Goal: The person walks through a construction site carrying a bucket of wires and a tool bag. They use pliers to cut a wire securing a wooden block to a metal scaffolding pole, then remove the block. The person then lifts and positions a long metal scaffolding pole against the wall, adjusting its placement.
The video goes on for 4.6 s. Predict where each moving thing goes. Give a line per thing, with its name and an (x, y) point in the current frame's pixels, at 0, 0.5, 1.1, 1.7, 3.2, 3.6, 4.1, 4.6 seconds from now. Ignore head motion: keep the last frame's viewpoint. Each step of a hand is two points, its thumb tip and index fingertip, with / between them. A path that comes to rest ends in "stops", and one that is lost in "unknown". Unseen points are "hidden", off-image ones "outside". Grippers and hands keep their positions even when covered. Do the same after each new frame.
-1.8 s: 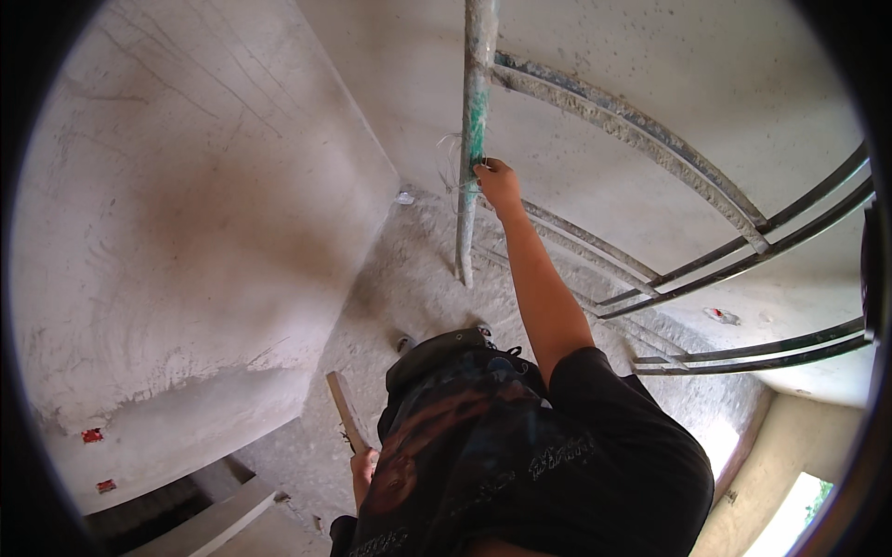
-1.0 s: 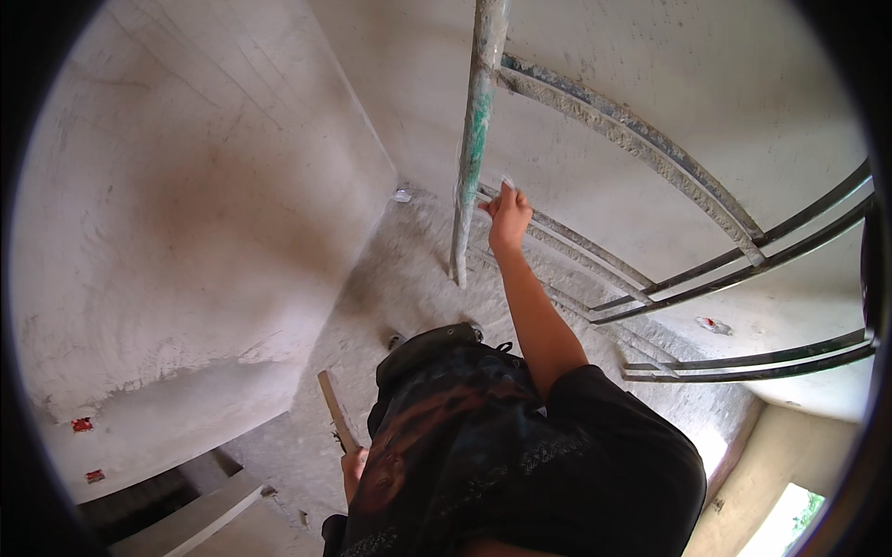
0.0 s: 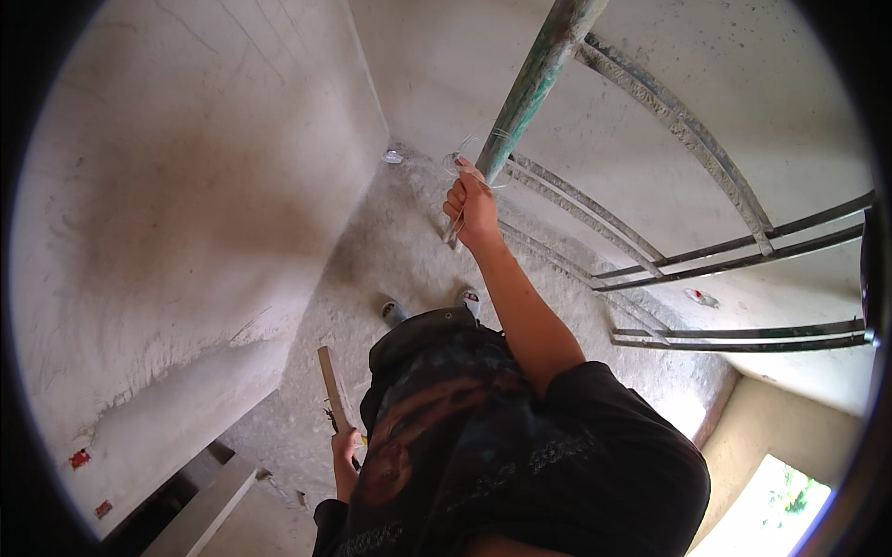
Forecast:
wooden block with nails: (333, 391) (320, 363) (371, 327) (355, 349) (348, 341) (349, 339) (348, 342) (344, 344)
yellow-handled tin snips: (336, 427) (318, 402) (355, 354) (349, 362) (343, 353) stops
bunch of cut tie wire: (470, 163) (444, 275) hidden hidden (451, 312) (433, 297) (425, 285) (425, 285)
left hand: (359, 429)/(356, 435) (335, 403)/(330, 408) (378, 364)/(362, 360) (385, 374)/(360, 367) (374, 366)/(351, 360) (375, 365)/(355, 360) (372, 368)/(353, 363) (371, 370)/(345, 363)
right hand: (461, 172)/(453, 166) (449, 269)/(444, 272) (500, 284)/(504, 285) (494, 233)/(493, 234) (441, 299)/(440, 301) (437, 282)/(431, 289) (432, 276)/(435, 278) (440, 265)/(447, 256)

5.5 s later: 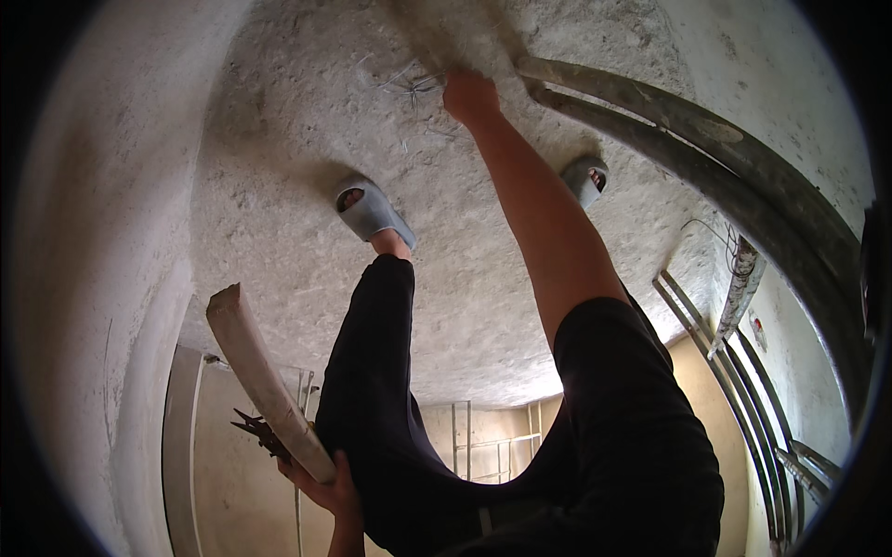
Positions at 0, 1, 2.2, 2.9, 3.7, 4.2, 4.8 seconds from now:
wooden block with nails: (265, 386) (280, 380) (284, 406) (588, 413) (634, 406) (615, 414) (642, 414)
yellow-handled tin snips: (269, 439) (282, 436) hidden (543, 446) (645, 405) (647, 410) (648, 414)
bunch of cut tie wire: (421, 92) hidden (484, 454) (500, 464) (540, 459) (554, 457) (557, 439)
left hand: (338, 454)/(291, 446) (349, 453)/(305, 442) (284, 435)/(248, 400) (562, 435)/(560, 423) (632, 411)/(641, 401) (614, 423)/(615, 415) (639, 418)/(646, 412)
right hand: (453, 84)/(455, 76) (474, 62)/(480, 51) (469, 456)/(466, 449) (487, 467)/(485, 463) (498, 446)/(493, 442) (548, 461)/(545, 459) (556, 440)/(552, 438)

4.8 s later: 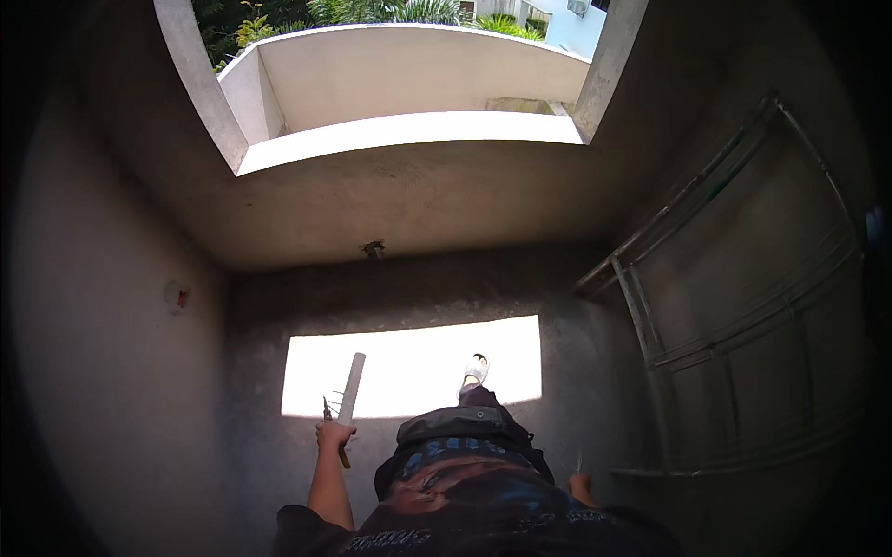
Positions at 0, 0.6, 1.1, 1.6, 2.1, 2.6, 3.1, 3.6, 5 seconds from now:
wooden block with nails: (350, 395) (411, 161) (429, 116) (422, 125) (468, 114) (536, 90) (379, 67) hidden hidden
yellow-handled tin snips: (328, 418) (373, 177) (397, 113) (395, 126) (433, 117) (432, 116) (429, 128) (429, 128) (611, 483)
bunch of cut tie wire: (580, 461) (592, 197) (593, 114) (412, 77) hidden hidden hidden hidden hidden
left hand: (353, 431)/(331, 431) (392, 204)/(380, 190) (399, 133)/(392, 122) (396, 138)/(390, 133) (426, 123)/(425, 125) (435, 115)/(430, 123) (429, 130)/(428, 134) (427, 133)/(425, 139) (619, 485)/(622, 472)
right hand: (577, 476)/(580, 477) (606, 217)/(607, 213) (594, 126)/(603, 126) (463, 85)/(468, 81) (496, 108)/(494, 121) (545, 66)/(554, 75) (419, 81)/(421, 81) (459, 110)/(464, 107) (426, 508)/(421, 495)

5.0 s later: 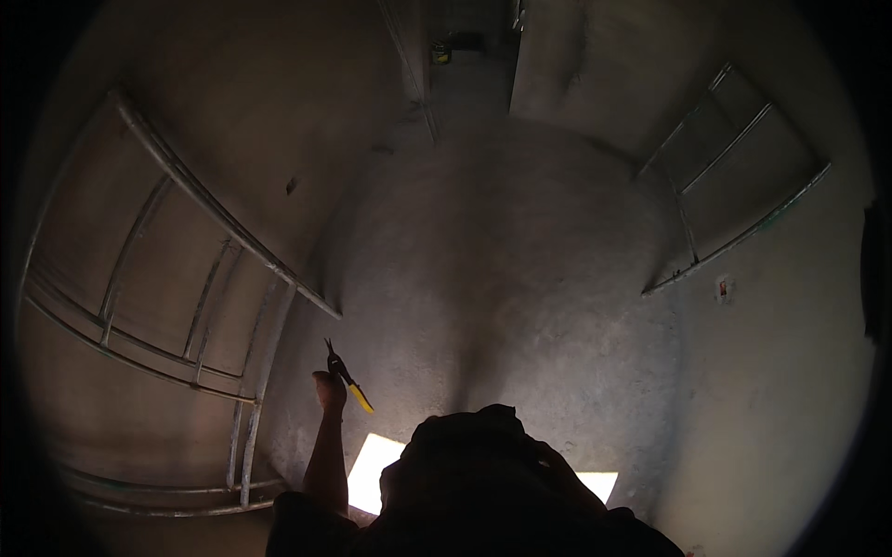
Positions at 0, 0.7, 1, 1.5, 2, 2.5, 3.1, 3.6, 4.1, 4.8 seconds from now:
yellow-handled tin snips: (343, 373) (519, 90) (507, 51) (533, 29) (505, 15) (507, 8) (489, 10) (463, 41) (456, 20) hidden
left hand: (337, 366)/(328, 375) (513, 87)/(513, 87) (502, 44)/(513, 50) (534, 30)/(528, 25) (506, 16)/(500, 10) (505, 7)/(502, 4) (491, 10)/(492, 13) (465, 40)/(465, 41) (457, 20)/(457, 23) (484, 40)/(482, 42)
right hand: (522, 433)/(520, 445) (532, 113)/(525, 113) (520, 63)/(517, 68) (531, 36)/(525, 40) (508, 20)/(506, 24) (505, 12)/(505, 14) (498, 9)/(501, 12) (515, 45)/(518, 48) (521, 38)/(522, 40) (535, 43)/(535, 46)

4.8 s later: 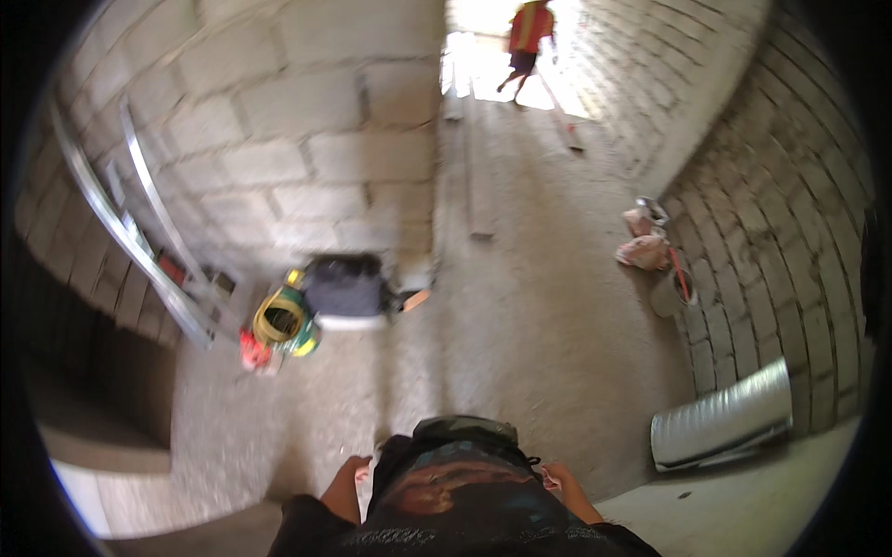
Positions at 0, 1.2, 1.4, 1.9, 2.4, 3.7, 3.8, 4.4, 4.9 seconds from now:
left hand: (376, 454)/(374, 467) (487, 103)/(479, 75) (470, 46)/(444, 25) (451, 32)/(419, 25) stops
right hand: (543, 464)/(541, 470) (575, 371)/(573, 378) (579, 345)/(576, 352) (611, 272)/(610, 278) (609, 284)/(609, 289) (599, 276)/(599, 282) (599, 276)/(598, 281) stops

